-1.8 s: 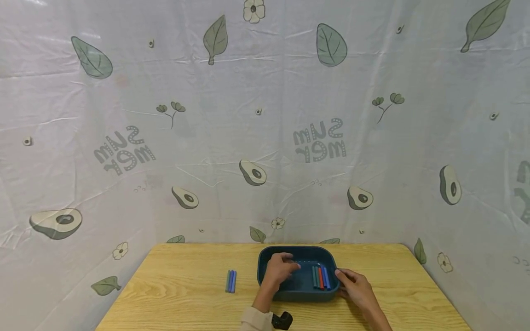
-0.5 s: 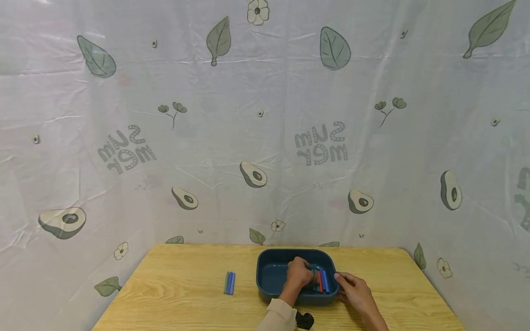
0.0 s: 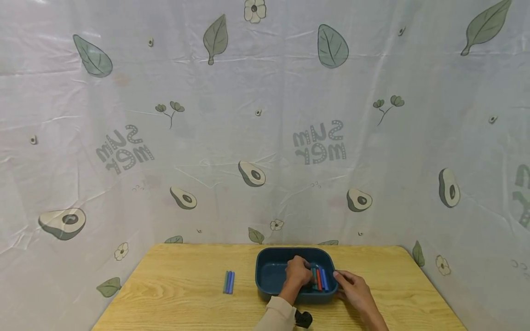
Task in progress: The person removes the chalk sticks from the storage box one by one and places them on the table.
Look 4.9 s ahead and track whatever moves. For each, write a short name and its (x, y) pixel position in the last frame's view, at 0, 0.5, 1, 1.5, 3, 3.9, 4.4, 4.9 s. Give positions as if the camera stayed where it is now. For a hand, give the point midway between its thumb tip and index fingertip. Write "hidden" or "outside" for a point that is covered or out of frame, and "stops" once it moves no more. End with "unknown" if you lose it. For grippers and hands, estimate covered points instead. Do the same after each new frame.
green chalk stick: (314, 278) (313, 278) (309, 276) (303, 272) (270, 258) (246, 262) (233, 268) (224, 279)
left hand: (318, 275) (318, 275) (314, 273) (309, 269) (274, 255) (250, 258) (236, 265) (228, 275)

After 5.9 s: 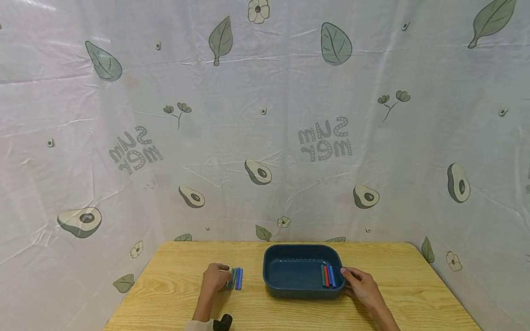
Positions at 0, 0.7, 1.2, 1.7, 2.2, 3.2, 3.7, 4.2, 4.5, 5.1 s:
left hand: (235, 272) (251, 258) (266, 251) (281, 250) (291, 253) (305, 257) (319, 261) (327, 268) stops

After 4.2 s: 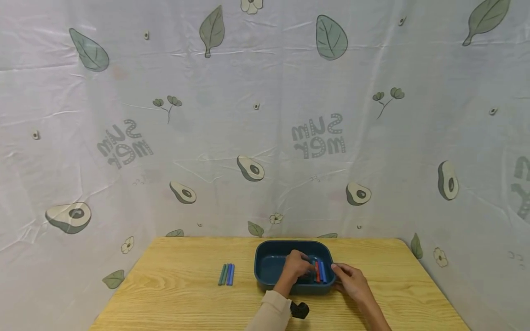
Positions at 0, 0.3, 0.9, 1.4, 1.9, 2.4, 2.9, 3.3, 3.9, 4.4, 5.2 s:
green chalk stick: (315, 271) (315, 270) (314, 271) (310, 269) (299, 263) (286, 257) (274, 254) (264, 253) (242, 259) (226, 265) (220, 277)
left hand: (318, 265) (319, 267) (319, 268) (315, 267) (304, 260) (292, 253) (278, 250) (269, 250) (246, 255) (230, 261) (221, 271)

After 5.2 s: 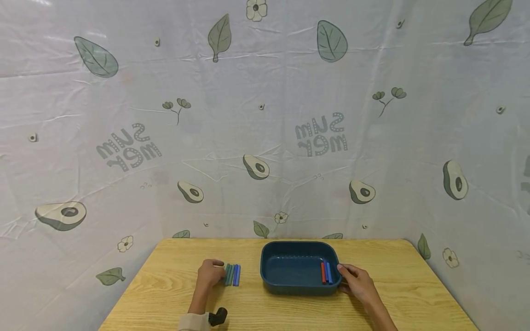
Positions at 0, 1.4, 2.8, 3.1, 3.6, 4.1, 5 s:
left hand: (228, 270) (252, 251) (297, 249) (304, 252) (319, 258) (327, 263) unknown

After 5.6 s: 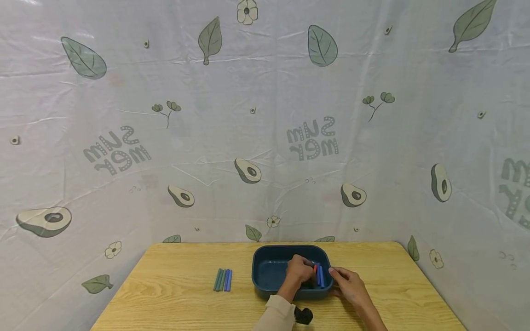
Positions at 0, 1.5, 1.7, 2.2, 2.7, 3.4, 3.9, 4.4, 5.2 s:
red chalk stick: (316, 274) (291, 258) (286, 258) (276, 256) (262, 256) (242, 261) (229, 264) (216, 272) (215, 279)
left hand: (319, 273) (297, 256) (292, 255) (281, 254) (268, 254) (246, 258) (233, 262) (220, 269) (216, 276)

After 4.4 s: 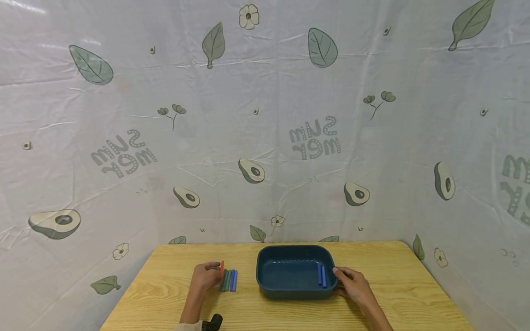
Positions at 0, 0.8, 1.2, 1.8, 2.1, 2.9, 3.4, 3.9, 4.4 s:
left hand: (226, 268) (222, 276) (222, 276) (224, 270) (229, 264) (251, 254) (266, 251) (280, 253) (294, 257)

